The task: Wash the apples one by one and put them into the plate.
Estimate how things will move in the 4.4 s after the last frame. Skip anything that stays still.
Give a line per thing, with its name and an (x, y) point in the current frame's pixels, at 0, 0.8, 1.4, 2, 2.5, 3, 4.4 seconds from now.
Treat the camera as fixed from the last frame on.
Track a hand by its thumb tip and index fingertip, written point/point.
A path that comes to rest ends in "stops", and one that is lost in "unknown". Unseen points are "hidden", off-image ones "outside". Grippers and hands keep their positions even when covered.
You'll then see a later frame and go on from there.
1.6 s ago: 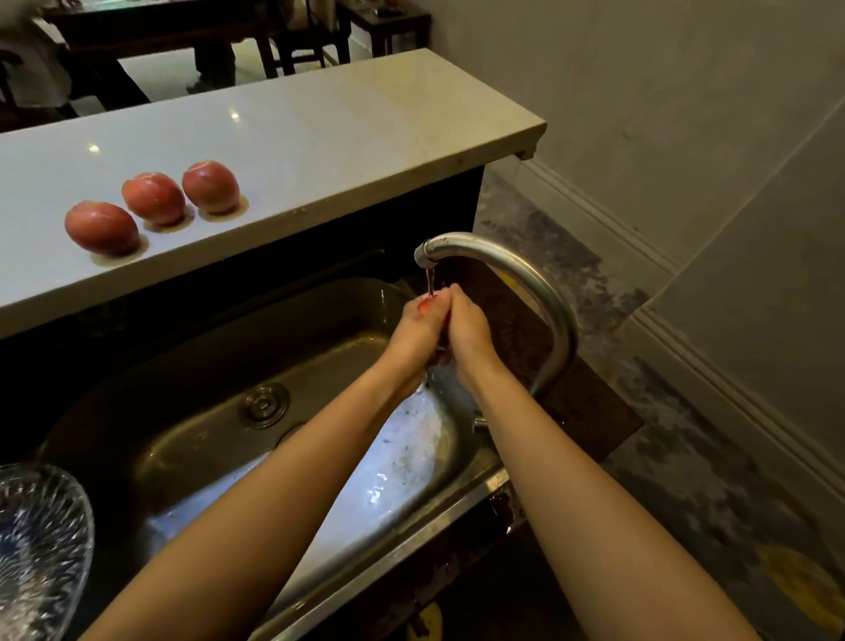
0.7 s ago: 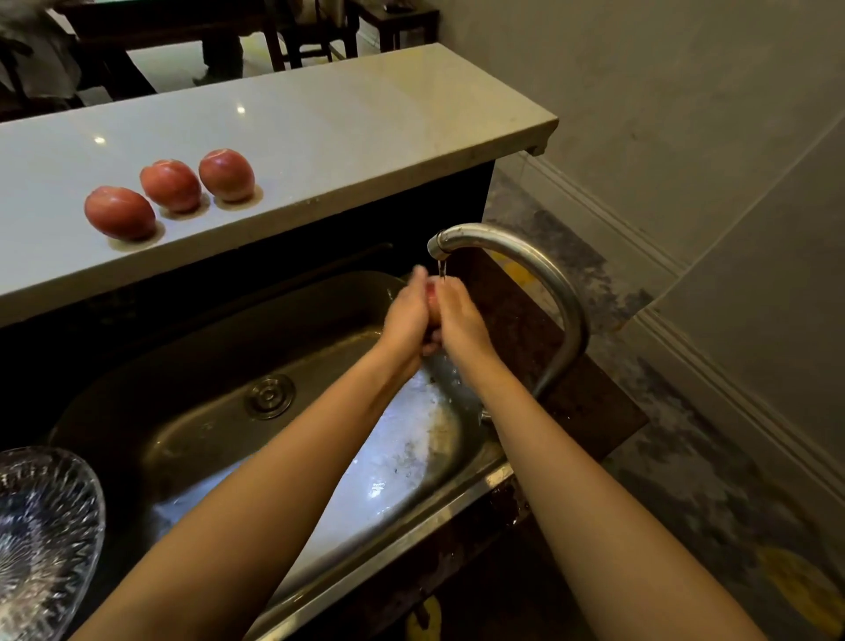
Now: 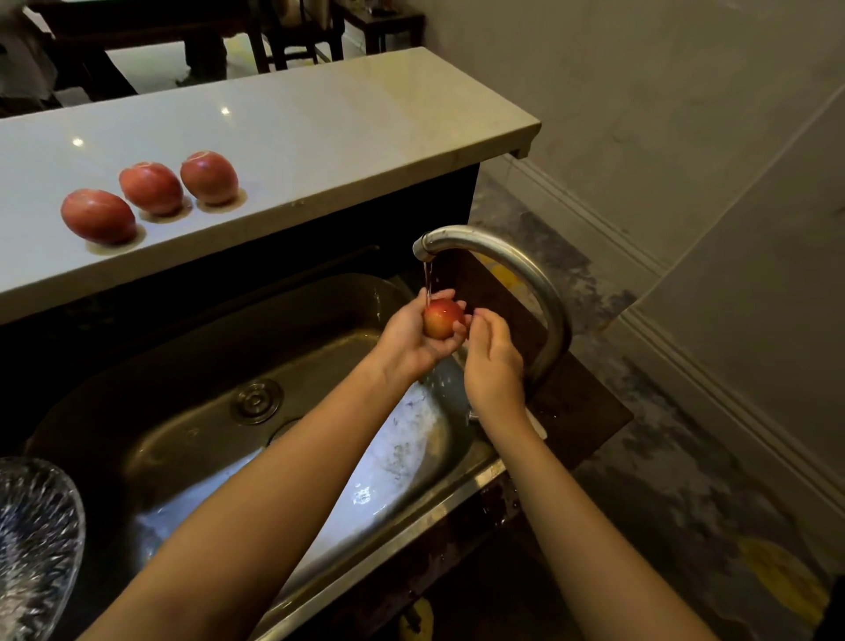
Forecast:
red apple: (442, 319) (434, 313) (421, 324) (177, 372) outside outside outside
metal faucet handle: (473, 416) (481, 397) hidden hidden hidden hidden hidden
left hand: (426, 290)/(453, 296) (438, 286)/(441, 302) (443, 339)/(425, 314) (178, 396)/(150, 356) outside outside (80, 259)/(43, 215)
right hand: (476, 316)/(468, 304) (481, 393)/(469, 382) (437, 367)/(445, 351) (171, 412)/(157, 362) outside outside (71, 226)/(113, 184)

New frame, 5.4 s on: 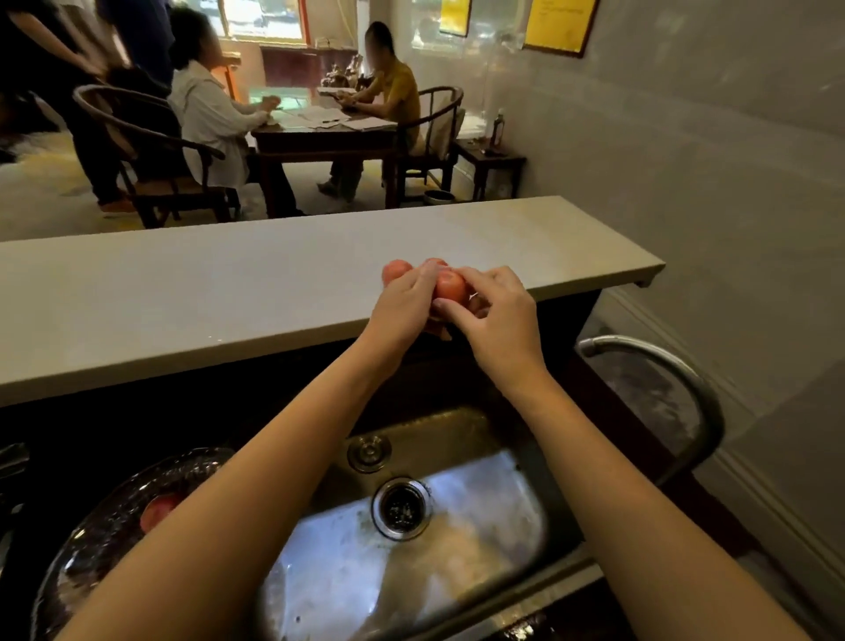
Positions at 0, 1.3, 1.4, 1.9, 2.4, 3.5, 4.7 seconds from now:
red apple: (449, 287) (561, 402) (564, 402) (567, 402) (568, 396) (572, 393) (560, 407)
left hand: (434, 257)/(462, 270) (550, 387)/(574, 385) (554, 388)/(575, 385) (568, 382)/(582, 400) (569, 376)/(590, 388) (572, 363)/(584, 390) (573, 399)/(559, 398)
right hand: (437, 298)/(451, 261) (605, 470)/(594, 476) (606, 469)/(595, 476) (596, 397)/(597, 402) (584, 373)/(563, 376) (603, 473)/(594, 467) (573, 422)/(567, 408)

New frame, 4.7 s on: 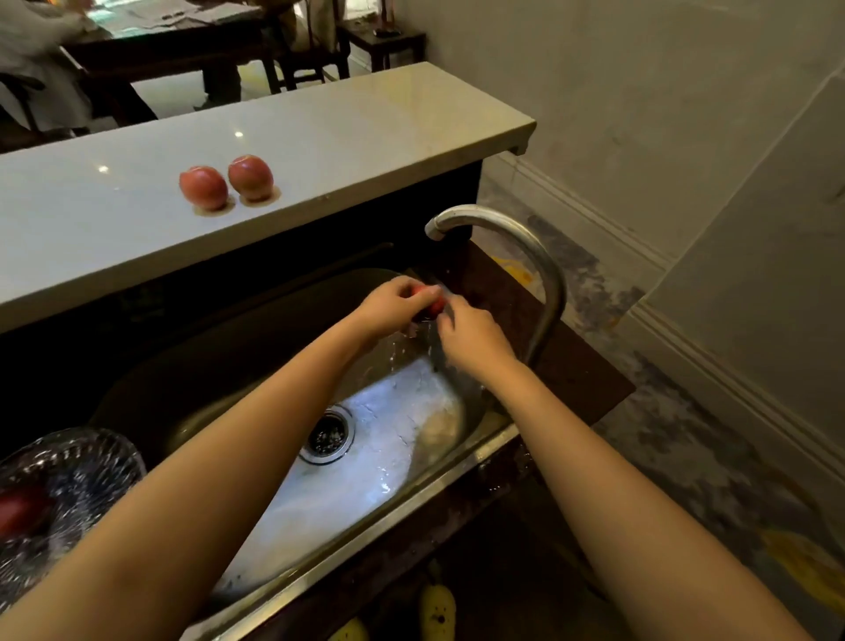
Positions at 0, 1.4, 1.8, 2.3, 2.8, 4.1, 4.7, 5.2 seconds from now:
red apple: (430, 301) (45, 461) hidden hidden hidden (63, 479) stops
red apple: (203, 186) (203, 186) (203, 186) (203, 186) (199, 185) (419, 289) (432, 283) (435, 289)
left hand: (437, 289)/(430, 293) (19, 448)/(12, 428) outside/(3, 259) (126, 225)/(111, 201) (124, 225)/(109, 200) (438, 303)/(425, 270) (450, 299)/(441, 265) (428, 257)/(444, 275)
right hand: (440, 313)/(439, 301) (63, 497)/(60, 451) (67, 408)/(77, 379) (168, 185)/(190, 157) (182, 193)/(212, 172) (486, 363)/(479, 367) (487, 356)/(483, 355) (444, 266)/(439, 266)

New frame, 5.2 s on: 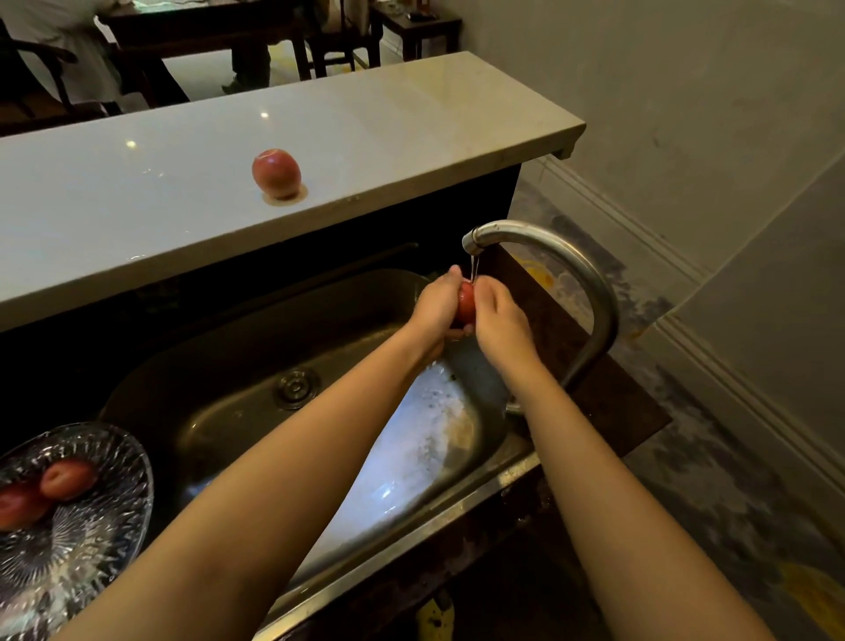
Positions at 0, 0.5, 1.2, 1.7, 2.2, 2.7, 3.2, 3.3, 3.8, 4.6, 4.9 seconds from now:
red apple: (465, 303) (470, 296) (476, 287) (476, 299) (477, 311) (478, 323) (482, 307) (479, 312) (470, 318) (56, 362) outside
metal faucet handle: (512, 410) (512, 410) (512, 410) (512, 410) (512, 410) (512, 410) (514, 379) (515, 380) (514, 384) hidden hidden
left hand: (459, 267)/(475, 288) (464, 263)/(480, 273) (485, 261)/(499, 264) (461, 255)/(480, 265) (476, 287)/(487, 291) (481, 300)/(492, 296) (504, 300)/(497, 295) (506, 324)/(492, 299) (493, 331)/(482, 307) (112, 368)/(93, 325) (50, 516)/(9, 483)
right hand: (477, 279)/(470, 276) (473, 260)/(458, 268) (482, 260)/(459, 263) (464, 265)/(448, 272) (471, 280)/(449, 289) (496, 294)/(480, 294) (516, 376)/(506, 369) (517, 377)/(507, 370) (503, 382)/(500, 376) (120, 283)/(97, 229) (110, 334)/(67, 245)

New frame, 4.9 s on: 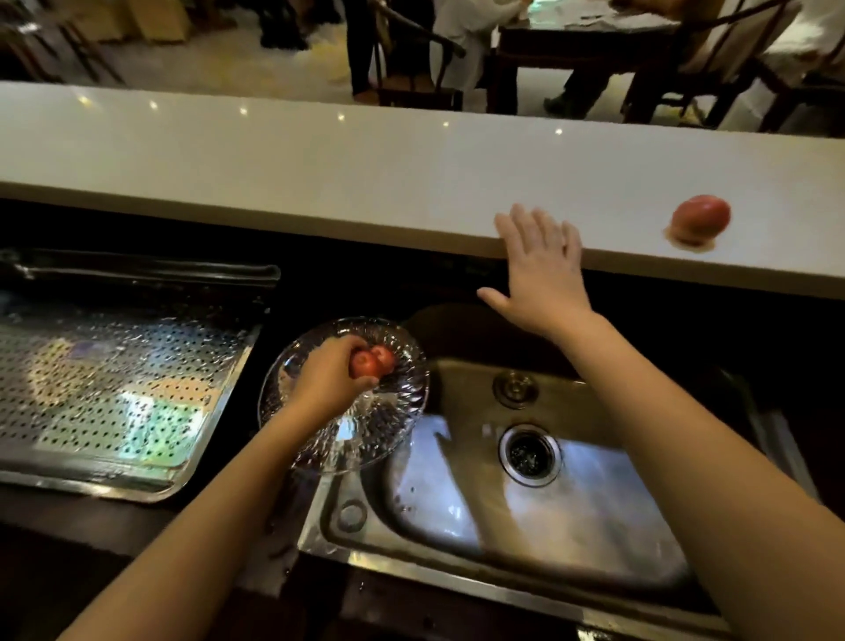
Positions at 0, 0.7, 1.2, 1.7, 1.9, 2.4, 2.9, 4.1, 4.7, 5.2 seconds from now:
red apple: (364, 365) (356, 394) hidden hidden hidden (352, 392) stops
red apple: (700, 219) (700, 219) (700, 219) (710, 218) (723, 226) (767, 337) (814, 434) outside outside outside
left hand: (376, 383)/(366, 345) (363, 398)/(347, 365) (641, 212)/(625, 157) (732, 227)/(709, 197) (748, 239)/(728, 197) (781, 377)/(798, 326) (823, 483)/outside outside outside outside
right hand: (481, 285)/(500, 211) (490, 286)/(501, 213) (659, 252)/(670, 220) (666, 307)/(743, 237) (666, 320)/(743, 242) (792, 437)/(784, 430) outside/(818, 564) outside/(833, 412) outside/(825, 416) outside

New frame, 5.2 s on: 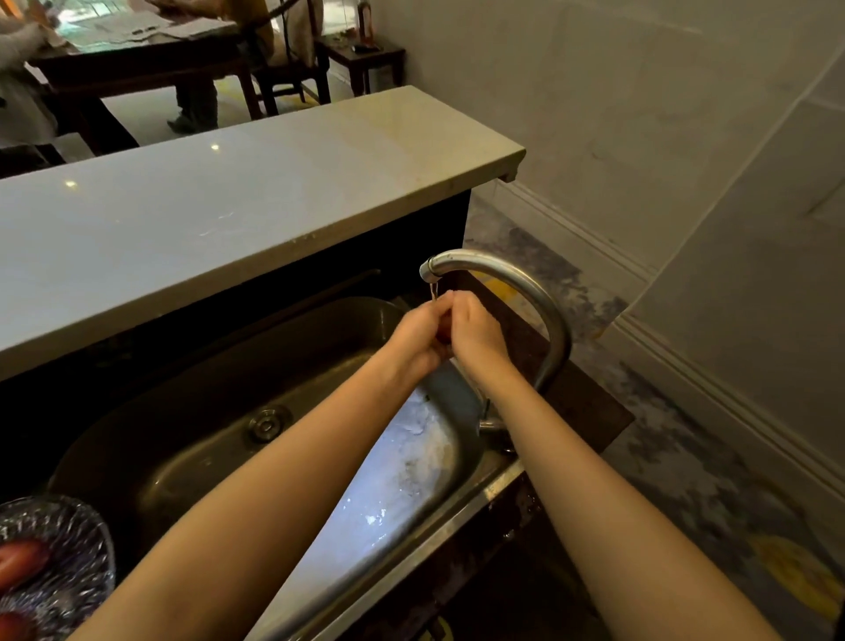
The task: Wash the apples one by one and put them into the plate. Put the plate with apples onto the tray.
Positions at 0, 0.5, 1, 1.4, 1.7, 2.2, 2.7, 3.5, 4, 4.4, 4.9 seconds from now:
red apple: (19, 563) (19, 563) (19, 563) (19, 563) (19, 563) (19, 563) (19, 563) (198, 456) (253, 453) (133, 453) outside
red apple: (445, 324) (441, 321) (429, 319) (267, 351) (63, 482) outside hidden hidden hidden hidden hidden
clear cut-glass plate: (40, 575) (40, 575) (40, 575) (40, 575) (40, 575) (40, 575) (40, 575) (195, 531) (274, 517) (180, 516) outside
metal faucet handle: (487, 423) (481, 402) (481, 397) hidden hidden hidden hidden (450, 460) (450, 460) hidden hidden
left hand: (455, 294)/(469, 303) (444, 287)/(454, 315) (449, 300)/(440, 315) (290, 357)/(279, 338) (95, 445)/(64, 451) outside outside (205, 466)/(188, 435) (255, 454)/(258, 444) (129, 455)/(124, 437) outside
right hand: (457, 295)/(442, 299) (481, 403)/(482, 396) (473, 393)/(475, 390) (296, 298)/(289, 285) (125, 313)/(112, 259) (118, 346)/(101, 274) (89, 537)/(120, 506) (239, 472)/(221, 501) (279, 458)/(290, 467) (166, 445)/(175, 469) outside

